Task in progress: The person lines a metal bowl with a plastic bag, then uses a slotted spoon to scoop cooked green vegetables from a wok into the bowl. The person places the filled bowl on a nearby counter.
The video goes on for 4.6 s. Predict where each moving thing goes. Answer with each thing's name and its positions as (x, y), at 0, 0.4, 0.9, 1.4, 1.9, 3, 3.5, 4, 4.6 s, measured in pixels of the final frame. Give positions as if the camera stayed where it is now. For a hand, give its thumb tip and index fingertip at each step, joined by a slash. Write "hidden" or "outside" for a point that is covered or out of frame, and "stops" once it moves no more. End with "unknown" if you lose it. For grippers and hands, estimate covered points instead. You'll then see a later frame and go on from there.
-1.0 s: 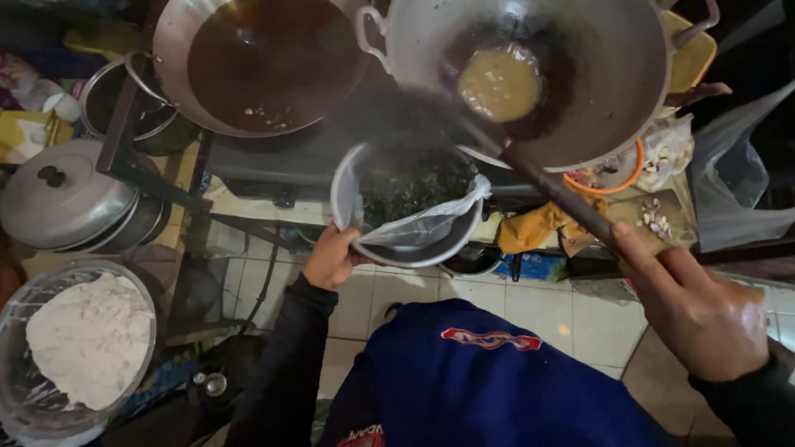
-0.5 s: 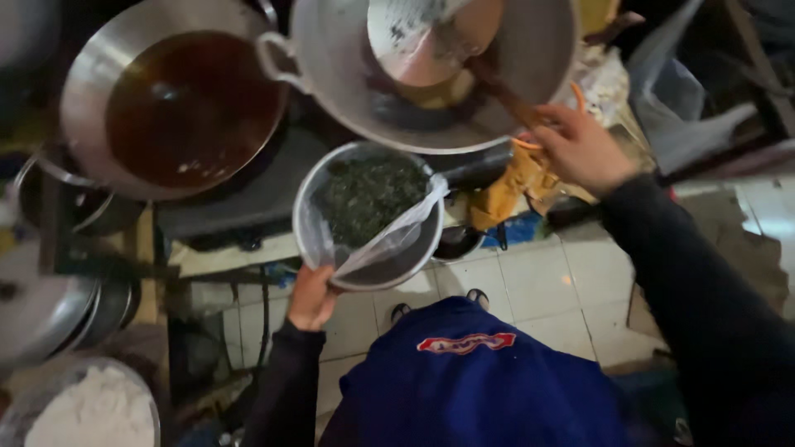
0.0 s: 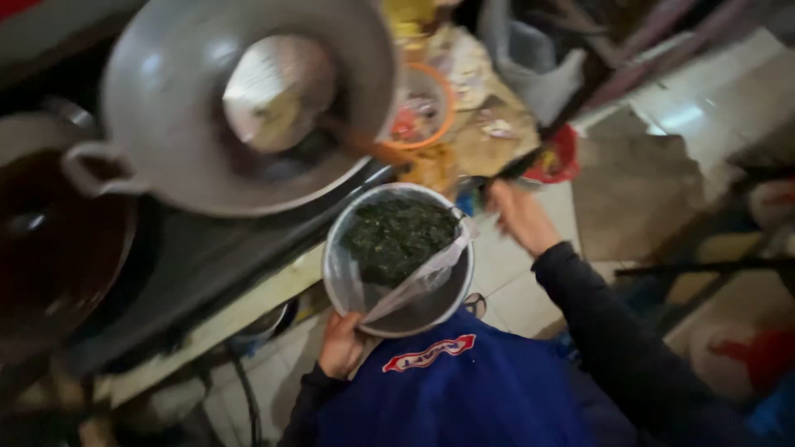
round metal bowl: (399, 261) (529, 217) (654, 209) (713, 188) outside outside outside outside outside
clear plastic bag of cooked greens: (402, 248) (541, 205) (674, 198) (726, 182) outside outside outside outside outside
left hand: (359, 311)/(366, 298) (473, 251)/(477, 228) (586, 213)/(598, 184) (647, 168)/(663, 158) (778, 239)/outside outside (772, 272)/(780, 284) (753, 118)/(766, 118) (775, 19)/(781, 18)
right hand: (499, 182)/(489, 193) (633, 190)/(625, 189) (787, 228)/(776, 227) (773, 224)/(752, 231) outside outside outside outside outside

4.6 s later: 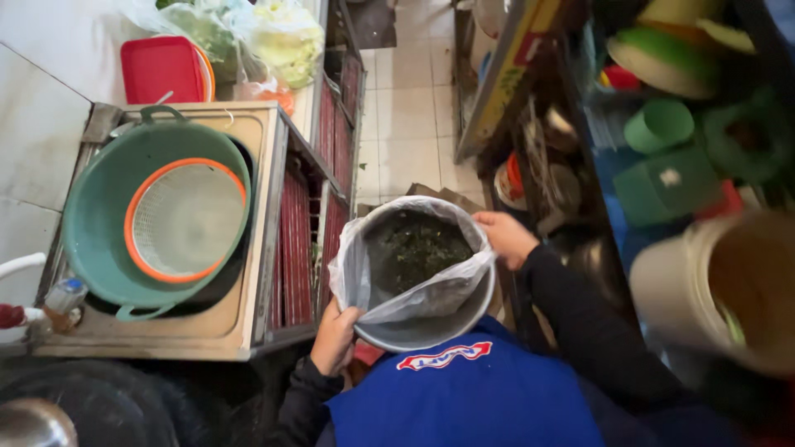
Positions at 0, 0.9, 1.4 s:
round metal bowl: (416, 276) (377, 46) outside
clear plastic bag of cooked greens: (414, 260) (374, 39) outside
left hand: (359, 311)/(363, 284) (344, 92)/(345, 81) outside
right hand: (469, 226)/(461, 229) (501, 119)/(493, 120) (487, 128)/(487, 130)

